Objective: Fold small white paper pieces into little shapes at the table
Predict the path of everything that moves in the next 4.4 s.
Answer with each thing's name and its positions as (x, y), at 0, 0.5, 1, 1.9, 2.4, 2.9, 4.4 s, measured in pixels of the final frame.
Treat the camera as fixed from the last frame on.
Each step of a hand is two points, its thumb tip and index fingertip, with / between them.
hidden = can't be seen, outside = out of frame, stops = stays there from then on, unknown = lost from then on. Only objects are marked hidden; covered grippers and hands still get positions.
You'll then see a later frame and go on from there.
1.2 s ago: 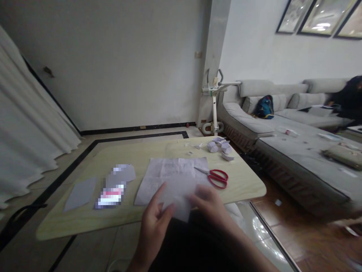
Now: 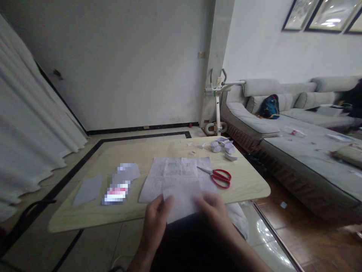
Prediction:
small white paper piece: (182, 200) (181, 202) (186, 195) (188, 196) (190, 214) (193, 205) (188, 204)
left hand: (173, 194)/(172, 204) (167, 195)/(167, 206) (171, 195)/(174, 210) (175, 196)/(178, 208) (174, 198)/(176, 205) (180, 199)/(181, 203) (187, 203)/(183, 217)
right hand: (194, 196)/(199, 209) (193, 199)/(201, 212) (200, 192)/(205, 206) (202, 192)/(200, 189) (195, 205)/(204, 216) (197, 197)/(204, 208) (194, 201)/(193, 188)

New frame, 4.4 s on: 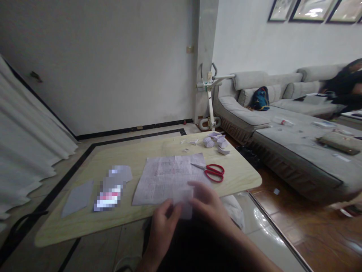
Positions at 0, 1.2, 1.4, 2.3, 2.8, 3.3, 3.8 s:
small white paper piece: (183, 202) (187, 212) (189, 216) (189, 224) (189, 225) (187, 229) (186, 224)
left hand: (181, 201)/(178, 215) (182, 201)/(181, 210) (184, 202)/(182, 213) (183, 208)/(182, 221) (182, 209)/(181, 223) (180, 208)/(183, 221) (178, 206)/(179, 221)
right hand: (188, 199)/(187, 186) (190, 197)/(192, 206) (190, 198)/(193, 208) (192, 206)/(196, 216) (190, 208)/(195, 217) (191, 205)/(198, 221) (193, 202)/(200, 219)

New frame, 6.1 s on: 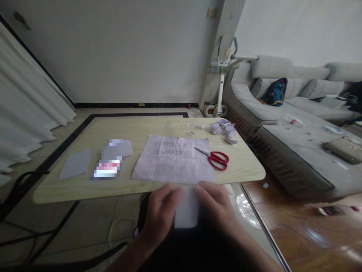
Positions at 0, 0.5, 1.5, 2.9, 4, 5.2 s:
small white paper piece: (187, 208) (189, 200) (188, 184) (187, 188) (182, 178) (184, 196)
left hand: (181, 189)/(182, 201) (184, 188)/(180, 200) (181, 182)/(177, 195) (187, 189)/(184, 200) (186, 185)/(182, 199) (182, 184)/(179, 192)
right hand: (195, 187)/(203, 205) (196, 185)/(208, 201) (194, 184)/(194, 191) (194, 183)/(197, 197) (192, 187)/(194, 198) (192, 186)/(196, 194)

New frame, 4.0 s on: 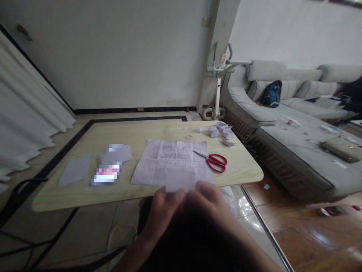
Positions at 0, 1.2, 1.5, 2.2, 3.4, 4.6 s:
small white paper piece: (180, 181) (183, 200) (188, 201) (187, 203) (186, 204) (185, 200)
left hand: (185, 188)/(181, 203) (180, 187)/(178, 196) (183, 189)/(182, 195) (183, 189)/(182, 197) stops
right hand: (190, 190)/(192, 201) (190, 190)/(194, 197) (194, 186)/(196, 194) (190, 187)/(195, 197) (192, 187)/(198, 199) (191, 184)/(195, 197)

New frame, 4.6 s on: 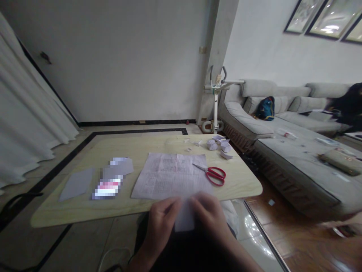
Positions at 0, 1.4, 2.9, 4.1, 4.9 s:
small white paper piece: (184, 215) (180, 209) (177, 202) (187, 212) (186, 196)
left hand: (181, 199)/(181, 214) (177, 193)/(179, 207) (171, 188)/(175, 195) (185, 198)/(188, 201) unknown
right hand: (190, 198)/(195, 211) (188, 204)/(189, 214) (185, 211)/(187, 218) (195, 196)/(193, 201) (188, 191)/(191, 199)

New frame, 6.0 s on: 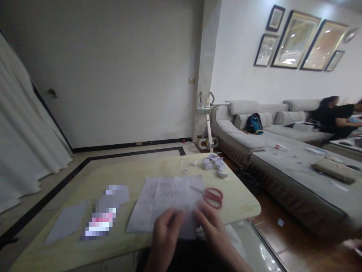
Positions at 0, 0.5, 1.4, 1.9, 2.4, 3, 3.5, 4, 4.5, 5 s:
small white paper piece: (188, 221) (196, 214) (189, 228) (183, 217) (182, 217) (183, 218) (185, 222) (188, 223) (190, 240) (188, 222)
left hand: (184, 211)/(182, 225) (192, 214)/(190, 227) (184, 215)/(179, 231) (185, 212)/(184, 224) (179, 212)/(177, 228) (182, 215)/(179, 230) (182, 217)/(179, 232) (184, 217)/(183, 226) (185, 220)/(190, 230) (187, 218)/(187, 216)
right hand: (193, 209)/(197, 222) (202, 206)/(203, 220) (195, 217)/(196, 232) (193, 218)/(194, 232) (190, 227)/(189, 238) (191, 222)/(192, 233) (191, 220)/(197, 228) (194, 217)/(197, 220) (193, 225)/(194, 230) (192, 224)/(192, 219)

